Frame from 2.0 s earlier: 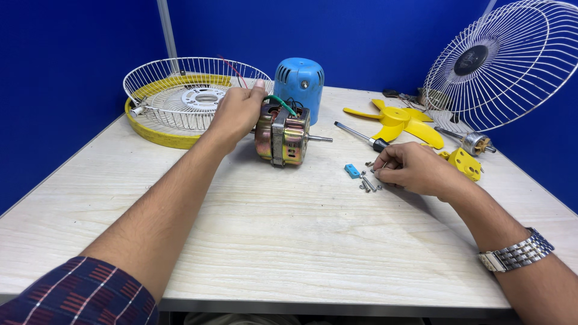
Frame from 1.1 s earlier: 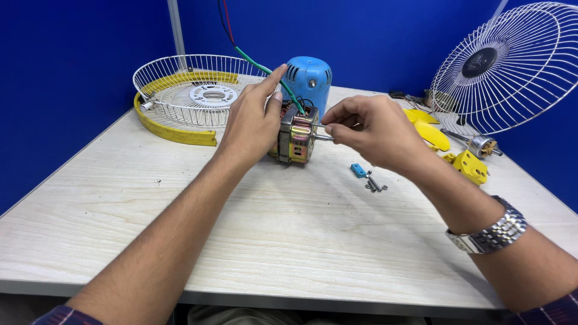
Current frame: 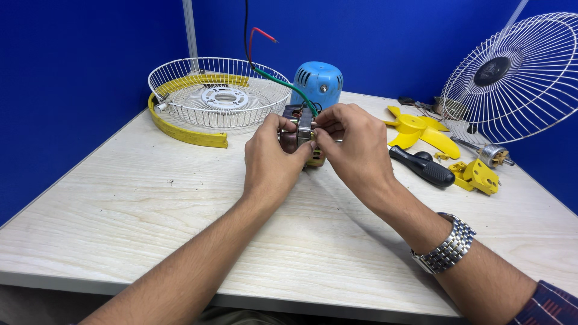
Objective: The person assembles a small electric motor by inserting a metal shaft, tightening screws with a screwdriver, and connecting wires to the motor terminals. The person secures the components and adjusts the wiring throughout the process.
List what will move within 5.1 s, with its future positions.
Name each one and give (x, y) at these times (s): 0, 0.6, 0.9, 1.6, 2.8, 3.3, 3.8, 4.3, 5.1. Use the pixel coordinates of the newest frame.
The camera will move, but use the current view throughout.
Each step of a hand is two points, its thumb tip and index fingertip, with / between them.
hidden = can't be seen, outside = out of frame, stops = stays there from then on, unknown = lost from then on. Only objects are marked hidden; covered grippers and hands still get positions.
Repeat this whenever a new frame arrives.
brass-colored electric motor with wires: (303, 135) (304, 134) (306, 137) (312, 140) (305, 135) (307, 134) (313, 140) (309, 139) (307, 138)
left hand: (311, 146)/(294, 133) (303, 142)/(292, 132) (296, 133)/(295, 132) (298, 132)/(294, 133) (303, 144)/(297, 130) (311, 141)/(310, 127) (290, 135)/(291, 131) (301, 135)/(298, 128) (296, 133)/(293, 130)
right hand: (318, 131)/(318, 121) (320, 133)/(319, 120) (330, 129)/(328, 121) (395, 204)/(391, 190) (312, 138)/(318, 123) (314, 132)/(318, 121) (350, 127)/(348, 122) (321, 135)/(321, 127) (321, 132)/(320, 126)

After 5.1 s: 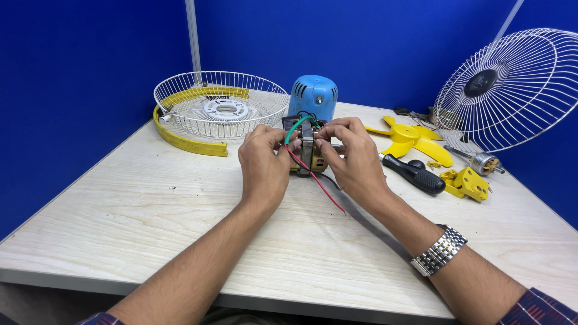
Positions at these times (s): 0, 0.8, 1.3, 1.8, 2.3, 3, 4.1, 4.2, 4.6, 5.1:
left hand: (295, 142)/(293, 139) (298, 140)/(294, 139) (298, 142)/(297, 139) (300, 141)/(298, 138) (301, 143)/(299, 140) (300, 144)/(301, 141) (302, 142)/(302, 137) (305, 143)/(301, 137) (320, 148)/(304, 139) (312, 146)/(299, 140)
right hand: (319, 141)/(319, 136) (321, 140)/(320, 136) (321, 143)/(323, 136) (325, 140)/(329, 136) (325, 140)/(329, 135) (323, 139)/(329, 135) (324, 138)/(329, 135) (323, 140)/(329, 136) (326, 139)/(327, 136) (335, 142)/(331, 136)

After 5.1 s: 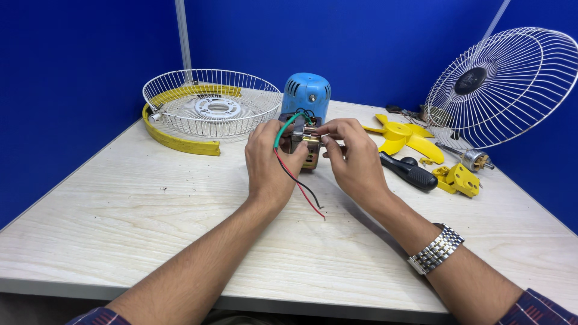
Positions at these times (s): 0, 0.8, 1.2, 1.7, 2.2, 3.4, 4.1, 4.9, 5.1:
black-handled screwdriver: hidden (382, 160) (382, 158) (393, 137) (401, 161) (391, 163) (378, 162) stops
right hand: (326, 140)/(322, 135) (392, 161)/(391, 156) (388, 172)/(397, 166) (404, 155)/(404, 155) (415, 177)/(415, 174) (405, 183)/(408, 174) (390, 181)/(392, 172) (391, 180)/(400, 166) (396, 179)/(394, 166)

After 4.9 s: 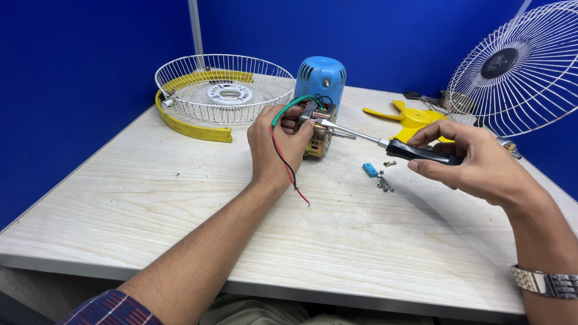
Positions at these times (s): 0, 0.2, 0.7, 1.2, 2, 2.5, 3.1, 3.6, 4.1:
black-handled screwdriver: (396, 148) (394, 149) (394, 150) (394, 145) (407, 136) (399, 141) (394, 142) stops
left hand: (311, 123)/(300, 116) (311, 122)/(300, 117) (311, 123)/(301, 117) (309, 123)/(300, 116) (314, 121)/(304, 117) (311, 122)/(315, 116) stops
right hand: (408, 166)/(417, 152) (413, 166)/(411, 152) (410, 173)/(412, 157) (418, 163)/(417, 146) (435, 157)/(437, 138) (426, 160)/(427, 143) (424, 156)/(422, 143) (420, 160)/(417, 149) (420, 163)/(417, 148)

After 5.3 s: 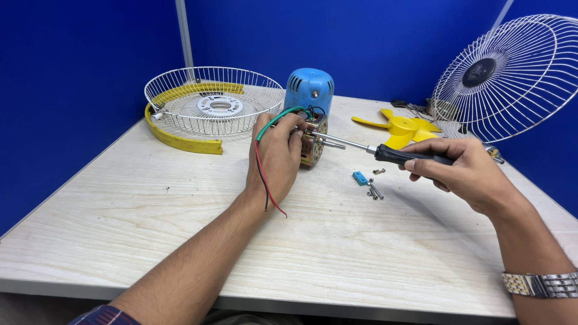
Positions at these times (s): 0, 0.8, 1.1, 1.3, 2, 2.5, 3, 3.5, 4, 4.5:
black-handled screwdriver: (383, 153) (381, 166) (379, 167) (377, 166) (372, 167) (378, 167) (378, 176) (377, 176) (375, 177) (367, 177)
right hand: (409, 167)/(406, 159) (403, 175)/(396, 175) (405, 170)/(401, 194) (404, 187)/(398, 183) (393, 190)/(396, 185) (404, 174)/(403, 197) (393, 180)/(386, 199) (393, 183)/(391, 204) (390, 182)/(384, 201) (397, 180)/(366, 183)

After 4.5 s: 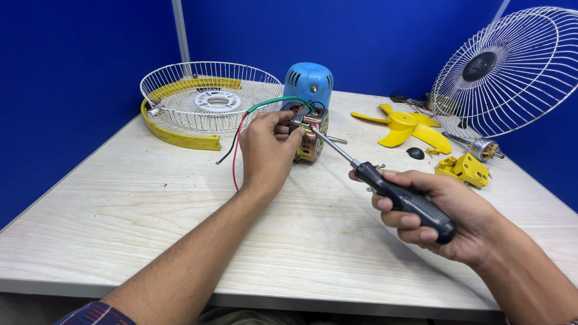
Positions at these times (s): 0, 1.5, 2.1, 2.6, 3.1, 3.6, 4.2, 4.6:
black-handled screwdriver: (367, 172) (371, 164) (397, 150) (393, 144) (401, 152) (383, 169) (376, 160) (373, 157)
left hand: (298, 132)/(291, 119) (300, 132)/(292, 118) (303, 133)/(292, 119) (297, 131)/(284, 115) (293, 132)/(281, 125) (289, 130)/(277, 120) (274, 124)/(283, 115) (278, 123)/(280, 118)
right hand: (396, 176)/(365, 178) (409, 169)/(367, 173) (401, 162)/(400, 143) (404, 151)/(401, 151) (422, 176)/(410, 158) (405, 200)/(403, 171) (398, 184)/(390, 163) (400, 169)/(389, 159)

